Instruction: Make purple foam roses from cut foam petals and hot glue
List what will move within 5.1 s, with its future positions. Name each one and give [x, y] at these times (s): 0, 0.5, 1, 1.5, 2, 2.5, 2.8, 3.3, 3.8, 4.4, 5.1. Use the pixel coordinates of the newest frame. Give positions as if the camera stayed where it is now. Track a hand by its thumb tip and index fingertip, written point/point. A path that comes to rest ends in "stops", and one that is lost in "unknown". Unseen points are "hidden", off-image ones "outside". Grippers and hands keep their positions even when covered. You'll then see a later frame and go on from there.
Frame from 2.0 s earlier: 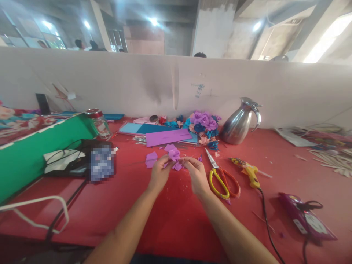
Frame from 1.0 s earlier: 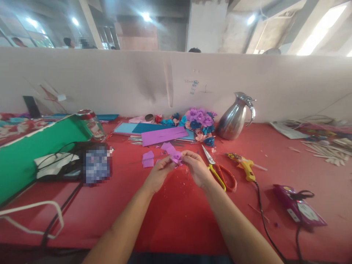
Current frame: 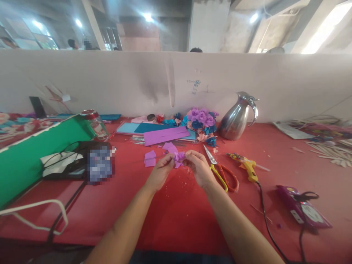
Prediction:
right hand: [185, 155]/[186, 160] [183, 155]/[182, 156] [177, 162]/[175, 162] [175, 161]/[175, 160] [173, 162]/[174, 161] [175, 160]/[174, 162] [175, 161]/[174, 162] [174, 161]/[173, 164] [180, 156]/[180, 162] [182, 156]/[182, 160] [183, 158]/[182, 158]

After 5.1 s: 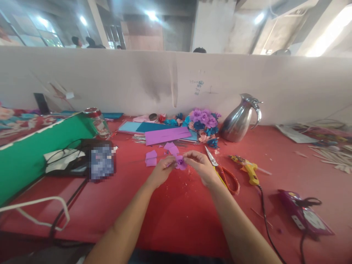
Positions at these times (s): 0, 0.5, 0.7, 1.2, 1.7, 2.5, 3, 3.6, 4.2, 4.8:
purple foam rose on a wire stem: [179, 161] [180, 160] [180, 160] [177, 158] [169, 151] [158, 148] [160, 155] [163, 158] [143, 149] [143, 149]
purple foam petal: hidden hidden hidden hidden hidden [166, 169] [168, 168] [162, 178] [161, 174] [161, 164]
left hand: [180, 164]/[184, 164] [180, 165]/[185, 163] [180, 165]/[184, 164] [177, 161]/[179, 161] [171, 158]/[170, 154] [162, 152]/[161, 146] [170, 160]/[169, 159] [173, 163]/[172, 161] [155, 153]/[152, 154] [156, 152]/[154, 153]
right hand: [184, 159]/[183, 159] [186, 159]/[183, 159] [186, 159]/[183, 159] [184, 158]/[182, 160] [188, 154]/[187, 157] [166, 175]/[164, 175] [175, 162]/[176, 165] [176, 161]/[178, 163] [167, 178]/[164, 179] [167, 168]/[166, 162]

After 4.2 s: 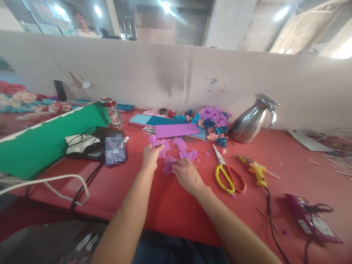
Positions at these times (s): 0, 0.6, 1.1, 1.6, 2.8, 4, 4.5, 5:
purple foam rose on a wire stem: [153, 140] [154, 141] [162, 143] [171, 146] [174, 154] [176, 154] [178, 154] [175, 150]
yellow hot glue gun: [257, 170] [257, 170] [257, 170] [258, 164] [219, 179] [210, 175] [220, 175] [241, 171]
purple foam petal: [169, 166] [168, 157] [186, 166] stops
right hand: [174, 170]/[171, 171] [175, 160]/[174, 154] [248, 176]/[243, 174] [255, 172]/[259, 173] [213, 182]/[206, 186] [202, 179]/[207, 190] [212, 176]/[211, 183] unknown

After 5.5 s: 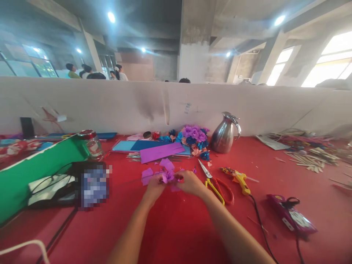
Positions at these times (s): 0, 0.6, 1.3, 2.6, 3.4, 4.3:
purple foam rose on a wire stem: [168, 176] [169, 174] [170, 165] [172, 166] [178, 171] [177, 172]
purple foam petal: [175, 186] [181, 180] [186, 170] [187, 169] [187, 168] hidden
left hand: [172, 180]/[167, 185] [174, 179]/[171, 179] [171, 173]/[170, 172] [176, 176]/[173, 178] [181, 179]/[180, 177] [181, 179]/[180, 175]
right hand: [175, 183]/[171, 182] [181, 180]/[176, 181] [188, 166]/[185, 168] [188, 164]/[185, 165] [185, 166]/[182, 167] [183, 168]/[181, 171]

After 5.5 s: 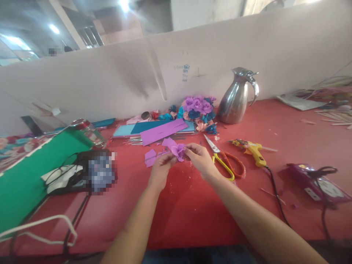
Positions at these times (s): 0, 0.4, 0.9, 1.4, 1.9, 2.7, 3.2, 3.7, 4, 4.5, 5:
purple foam rose on a wire stem: [178, 151] [179, 153] [179, 152] [169, 146] [171, 147] [172, 147] [172, 145] [171, 148] [174, 150] [177, 154] [174, 150]
left hand: [178, 158]/[179, 156] [177, 159]/[178, 159] [177, 159]/[178, 158] [173, 156]/[170, 154] [175, 158]/[173, 156] [173, 156]/[173, 154] [176, 158]/[175, 153] [173, 156]/[171, 156] [176, 158]/[176, 155] [177, 159]/[178, 157] [175, 157]/[175, 155]
right hand: [183, 148]/[181, 152] [183, 149]/[182, 152] [182, 148]/[182, 153] [176, 160]/[174, 158] [176, 161]/[175, 160] [176, 161]/[175, 161] [176, 160]/[175, 160] [181, 156]/[178, 155] [185, 152]/[181, 154] [185, 147]/[183, 154] [177, 157]/[178, 156]

